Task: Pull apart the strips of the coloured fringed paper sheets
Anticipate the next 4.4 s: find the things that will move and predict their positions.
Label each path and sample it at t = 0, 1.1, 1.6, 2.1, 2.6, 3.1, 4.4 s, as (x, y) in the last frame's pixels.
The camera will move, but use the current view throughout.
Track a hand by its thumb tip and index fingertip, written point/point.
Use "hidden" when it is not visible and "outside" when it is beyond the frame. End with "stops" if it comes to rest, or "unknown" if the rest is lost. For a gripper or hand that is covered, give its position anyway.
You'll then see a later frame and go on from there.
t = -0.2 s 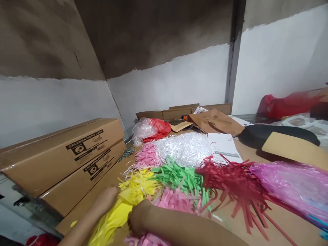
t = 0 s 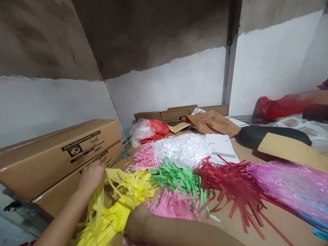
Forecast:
yellow fringed paper sheet: (105, 191) outside outside outside outside outside outside
right hand: (130, 241)/(132, 237) outside outside/(299, 240) outside outside outside (274, 242)/outside

